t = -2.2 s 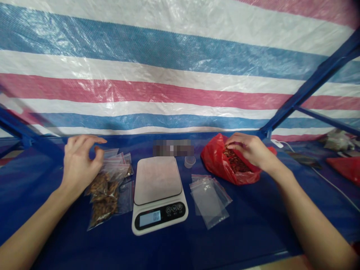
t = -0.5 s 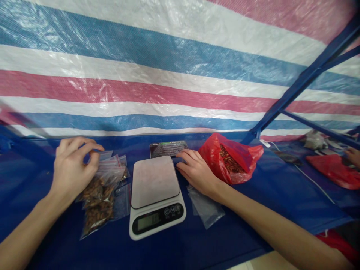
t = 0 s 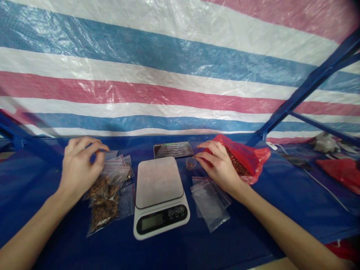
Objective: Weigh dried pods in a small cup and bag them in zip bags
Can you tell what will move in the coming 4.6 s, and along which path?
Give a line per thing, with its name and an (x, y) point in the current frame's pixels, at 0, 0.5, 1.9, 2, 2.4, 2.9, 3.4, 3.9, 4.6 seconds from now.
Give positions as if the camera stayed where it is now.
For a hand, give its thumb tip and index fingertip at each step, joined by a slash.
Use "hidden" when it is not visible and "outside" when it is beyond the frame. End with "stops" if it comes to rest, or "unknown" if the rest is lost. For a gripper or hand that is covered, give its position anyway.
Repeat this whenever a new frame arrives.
right hand: (197, 158)/(194, 159) (228, 154)/(219, 153) (194, 160)/(188, 161) (194, 161)/(187, 160) (207, 153)/(199, 155) (200, 169)/(198, 173) (218, 149)/(210, 152) (226, 154)/(216, 151) (226, 154)/(215, 152)

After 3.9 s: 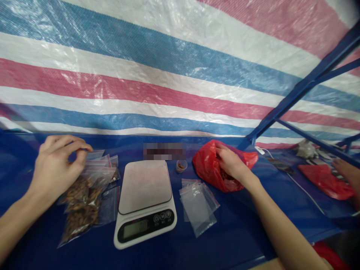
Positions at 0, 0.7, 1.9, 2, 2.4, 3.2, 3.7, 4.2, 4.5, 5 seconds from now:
fourth pinch of dried brown pods: hidden hidden hidden hidden hidden hidden hidden hidden (218, 147) (182, 159)
right hand: (217, 157)/(207, 153) (217, 157)/(206, 155) (181, 165)/(177, 165) (181, 167)/(175, 169) (222, 157)/(215, 162) (217, 154)/(211, 152) (218, 156)/(213, 155) (219, 156)/(210, 156) (222, 146)/(215, 145) (187, 161)/(180, 161)

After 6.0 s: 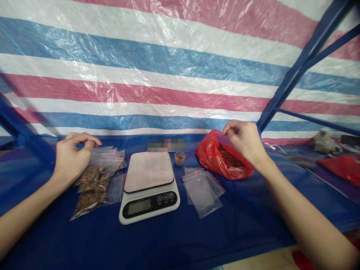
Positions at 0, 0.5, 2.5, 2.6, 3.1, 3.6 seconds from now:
fifth pinch of dried brown pods: hidden hidden (220, 143) (221, 135) (179, 151) (176, 154)
left hand: (93, 142)/(101, 145) (96, 145)/(103, 147) (99, 144)/(104, 149) (99, 144)/(105, 149) stops
right hand: (228, 134)/(219, 137) (223, 152)/(213, 151) (225, 140)/(222, 143) (221, 134)/(220, 138) (178, 149)/(179, 151) (176, 152)/(174, 153)

